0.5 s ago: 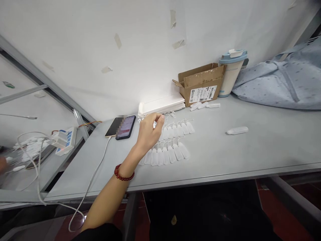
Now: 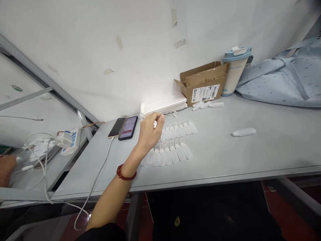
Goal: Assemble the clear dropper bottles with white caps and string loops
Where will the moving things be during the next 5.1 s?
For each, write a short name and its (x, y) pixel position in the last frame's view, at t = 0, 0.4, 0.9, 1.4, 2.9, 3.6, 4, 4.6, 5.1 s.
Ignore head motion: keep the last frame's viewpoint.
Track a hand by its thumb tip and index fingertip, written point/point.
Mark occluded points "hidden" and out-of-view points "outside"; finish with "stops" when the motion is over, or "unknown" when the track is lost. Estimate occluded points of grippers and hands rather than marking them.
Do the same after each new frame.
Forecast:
clear dropper bottle: (244, 133) (244, 133) (249, 125) (193, 116) (194, 128) (191, 130) (193, 128) (189, 135) (193, 147)
white string loop: hidden hidden hidden (170, 117) (183, 126) (181, 128) (184, 125) hidden hidden
left hand: (162, 115)/(166, 120) (165, 116)/(168, 118) (174, 116)/(177, 119) (171, 118)/(174, 119) (181, 132)/(187, 127) (183, 131)/(185, 128) (186, 137)/(189, 128) (191, 141)/(189, 129) (197, 156)/(194, 142)

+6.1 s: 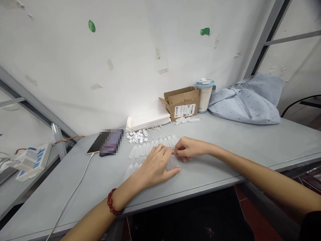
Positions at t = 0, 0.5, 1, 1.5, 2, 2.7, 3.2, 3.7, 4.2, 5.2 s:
clear dropper bottle: hidden hidden hidden hidden (181, 121) (168, 140) (169, 142) (170, 144) stops
white string loop: hidden hidden hidden (148, 123) (146, 130) (157, 136) (156, 138) (158, 138) (158, 136) (163, 137)
left hand: (180, 170)/(175, 158) (153, 138)/(154, 139) (147, 130)/(149, 130) (147, 122)/(148, 123) (147, 133)/(148, 133) (159, 138)/(158, 137) (162, 140)/(161, 140) (163, 139)/(165, 140) (164, 142)/(167, 142) (166, 141)/(168, 139)
right hand: (179, 155)/(181, 160) (184, 127)/(184, 131) (184, 121)/(179, 120) (183, 122)/(178, 122) (184, 127)/(178, 127) (171, 144)/(165, 139) (170, 146)/(165, 140) (170, 148)/(164, 141) stops

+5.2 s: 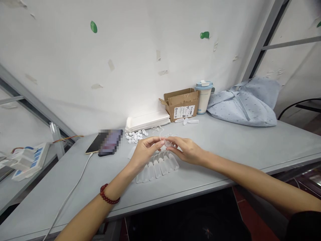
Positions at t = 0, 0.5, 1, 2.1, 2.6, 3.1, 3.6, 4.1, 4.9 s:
clear dropper bottle: (170, 144) (170, 143) (176, 143) (179, 157) (179, 159) stops
clear dropper bottle: (193, 121) (193, 121) (193, 121) (193, 121) (193, 121) (193, 121) (193, 121) (193, 123) (169, 143)
white string loop: (162, 137) (161, 137) hidden hidden hidden hidden (173, 150) (173, 150) hidden
left hand: (165, 142)/(167, 140) (164, 141)/(162, 134) (173, 153)/(172, 138) (180, 165)/(181, 155) (181, 166)/(181, 158) (180, 167)/(181, 159) (165, 140)/(167, 138) (157, 131)/(161, 132) (160, 139)/(161, 140)
right hand: (169, 149)/(164, 141) (169, 147)/(168, 141) (169, 142)/(172, 139) (174, 141)/(180, 149) (173, 143)/(181, 151) (174, 143)/(180, 152) (179, 129)/(183, 137) (191, 125)/(189, 124) (169, 147)/(163, 141)

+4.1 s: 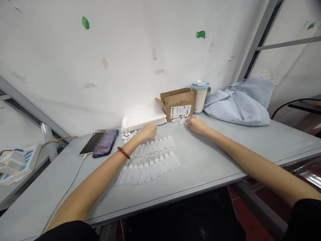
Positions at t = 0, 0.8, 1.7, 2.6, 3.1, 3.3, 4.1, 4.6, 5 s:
clear dropper bottle: (189, 123) (164, 143) (166, 142) (168, 140) (168, 140) (168, 140) (168, 145) (178, 154) (180, 158)
white string loop: hidden (155, 139) (161, 137) (159, 131) (157, 132) (158, 131) (160, 129) hidden hidden
left hand: (153, 131)/(157, 132) (155, 140)/(157, 140) (160, 146)/(165, 137) (161, 147)/(165, 140) (161, 147)/(165, 139) (161, 148)/(166, 140) (168, 150)/(169, 138) (182, 161)/(180, 144) (185, 167)/(182, 153)
right hand: (188, 124)/(185, 123) (165, 147)/(159, 141) (167, 145)/(161, 137) (167, 143)/(164, 136) (167, 144)/(163, 137) (167, 144)/(164, 137) (168, 140)/(162, 141) (176, 149)/(177, 155) (178, 155)/(185, 159)

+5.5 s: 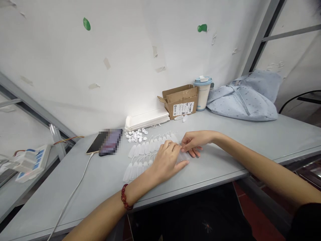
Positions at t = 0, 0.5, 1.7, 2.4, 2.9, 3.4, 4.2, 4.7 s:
clear dropper bottle: (185, 118) (185, 118) (187, 118) (188, 119) (174, 128) (169, 139) (167, 140) (168, 142)
white string loop: hidden hidden hidden (140, 129) (150, 137) (159, 142) (160, 140) (155, 141)
left hand: (188, 162)/(184, 152) (187, 162)/(183, 153) (159, 127)/(162, 128) (142, 129)/(142, 130) (155, 133)/(152, 134) (162, 137)/(162, 139) (162, 140)/(166, 138) (166, 141)/(167, 143)
right hand: (181, 152)/(188, 155) (180, 153)/(187, 154) (193, 121)/(184, 118) (191, 121)/(186, 118) (172, 130)/(171, 125) (166, 144)/(165, 136) (166, 145)/(164, 137) (166, 147)/(162, 138)

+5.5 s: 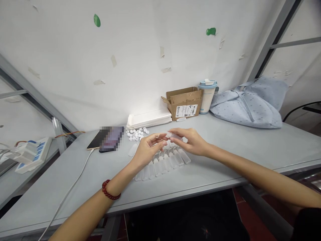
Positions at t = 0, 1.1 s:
clear dropper bottle: (176, 137) (181, 128)
left hand: (167, 141)/(168, 136) (180, 133)/(185, 123)
right hand: (172, 139)/(167, 135) (181, 123)/(178, 125)

